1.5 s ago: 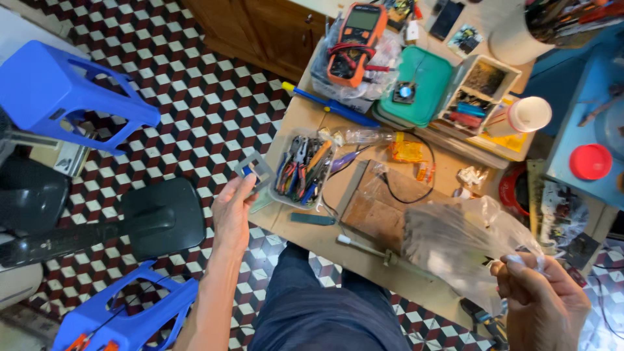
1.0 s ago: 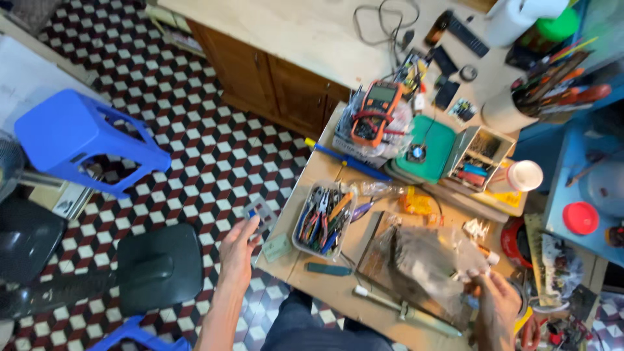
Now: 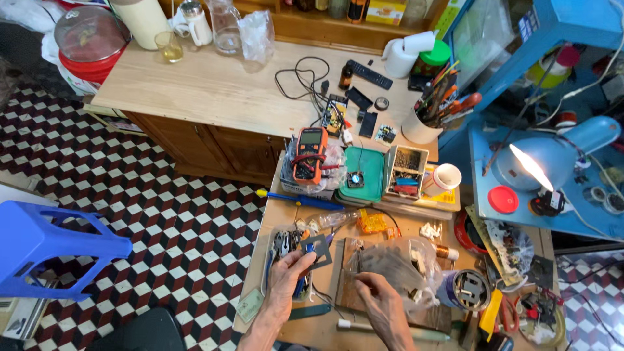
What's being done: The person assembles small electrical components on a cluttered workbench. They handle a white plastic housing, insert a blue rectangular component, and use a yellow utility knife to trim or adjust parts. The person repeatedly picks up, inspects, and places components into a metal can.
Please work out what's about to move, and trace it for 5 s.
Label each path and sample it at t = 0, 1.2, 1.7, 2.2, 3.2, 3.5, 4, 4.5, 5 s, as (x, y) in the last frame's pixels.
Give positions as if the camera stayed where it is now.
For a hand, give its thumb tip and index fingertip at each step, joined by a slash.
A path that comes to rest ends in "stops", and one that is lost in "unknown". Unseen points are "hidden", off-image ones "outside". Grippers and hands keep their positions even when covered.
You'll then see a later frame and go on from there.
E-shaped lamination stack with blue tape: (315, 252) (361, 263) (394, 255) (396, 264) (395, 273) (403, 278) (409, 280) (439, 277) (459, 262)
round metal can of laminations: (465, 290) (465, 290) (469, 281) (469, 283) (480, 281) stops
white plastic transformer bobbin: hidden hidden hidden (493, 281) (493, 281) (493, 281) (493, 281) (463, 276) (495, 273)
left hand: (311, 256)/(314, 256) (361, 270)/(356, 269) (392, 260)/(387, 261) (391, 267)/(388, 268) (390, 276)/(386, 277) (399, 281)/(395, 282) (404, 284)/(400, 282) (439, 281)/(433, 278) (458, 267)/(453, 264)
right hand: (361, 284)/(361, 277) (377, 302)/(379, 278) (481, 283)/(497, 274) (443, 289)/(477, 277) (469, 297)/(470, 296) (473, 294)/(476, 294) (483, 292)/(484, 285) (449, 285)/(461, 277) (475, 280)/(489, 270)

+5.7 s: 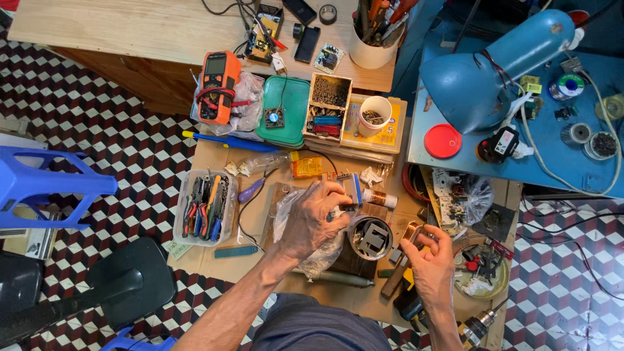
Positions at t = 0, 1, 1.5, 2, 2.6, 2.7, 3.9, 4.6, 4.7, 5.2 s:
E-shaped lamination stack with blue tape: (349, 191) (338, 205) (277, 197) (298, 226) (331, 211) (332, 210) (368, 207) (335, 202) stops
white plastic transformer bobbin: (416, 236) (376, 231) (341, 210) (391, 178) (428, 138) (426, 139) (437, 138) stops
loose grey E-shaped laminations: hidden hidden hidden hidden hidden hidden (382, 210) (394, 221) (380, 233) (377, 239)
left hand: (348, 216)/(347, 202) (332, 211)/(335, 209) (273, 205)/(277, 203) (292, 234)/(296, 233) (324, 219)/(329, 216) (326, 218)/(331, 215) (358, 213)/(361, 211) (329, 212)/(333, 209) stops
right hand: (405, 242)/(426, 228) (372, 245)/(391, 223) (337, 221)/(355, 193) (388, 189)/(400, 165) (431, 148)/(434, 123) (429, 147)/(435, 115) (391, 207)/(388, 209) (409, 217)/(405, 218) (396, 228)/(393, 230) (394, 238)/(393, 240)

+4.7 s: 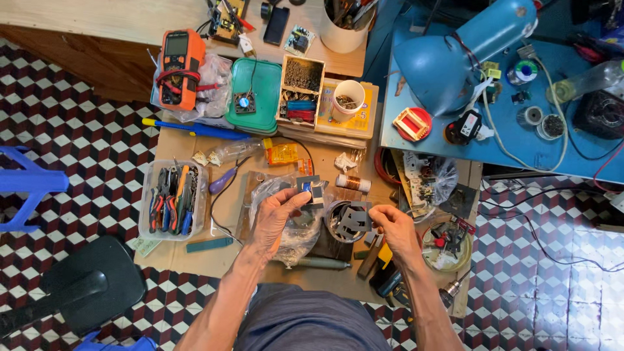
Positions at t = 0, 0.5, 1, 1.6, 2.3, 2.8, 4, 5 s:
E-shaped lamination stack with blue tape: (310, 190) (310, 192) (309, 190) (307, 191) (321, 190) (322, 198) (322, 202) (317, 195)
white plastic transformer bobbin: (411, 124) (411, 124) (413, 124) (408, 126) (343, 190) (336, 200) (333, 204) (327, 192)
left hand: (305, 198)/(309, 194) (305, 197)/(308, 197) (304, 198)/(308, 198) (301, 197)/(307, 198) (314, 197)/(321, 195) (316, 202)/(319, 204) (325, 210)/(326, 214) (322, 210)/(322, 202)
right hand: (373, 212)/(370, 214) (372, 222)/(370, 224) (409, 141)/(423, 127) (403, 131)/(412, 113) (349, 208)/(351, 172) (337, 220)/(341, 186) (337, 223)/(335, 194) (375, 222)/(396, 193)

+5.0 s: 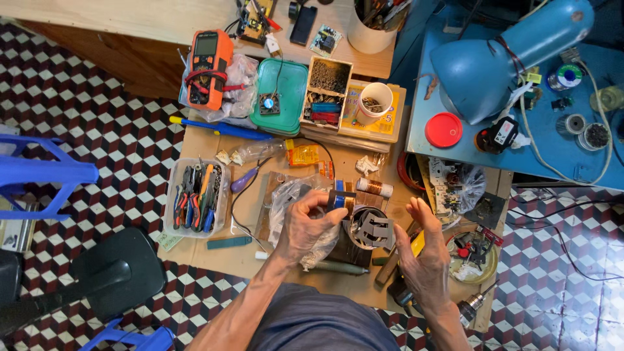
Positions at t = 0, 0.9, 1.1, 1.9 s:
E-shaped lamination stack with blue tape: (337, 199) (365, 209) (370, 209) (391, 201)
white plastic transformer bobbin: (347, 196) (376, 209) (381, 208) (397, 200)
left hand: (342, 215)/(342, 206) (363, 236)/(359, 221) (368, 236)/(362, 221) (382, 225)/(382, 209)
right hand: (396, 229)/(420, 201) (404, 209)/(390, 198) (400, 211)/(384, 199) (408, 197)/(393, 182)

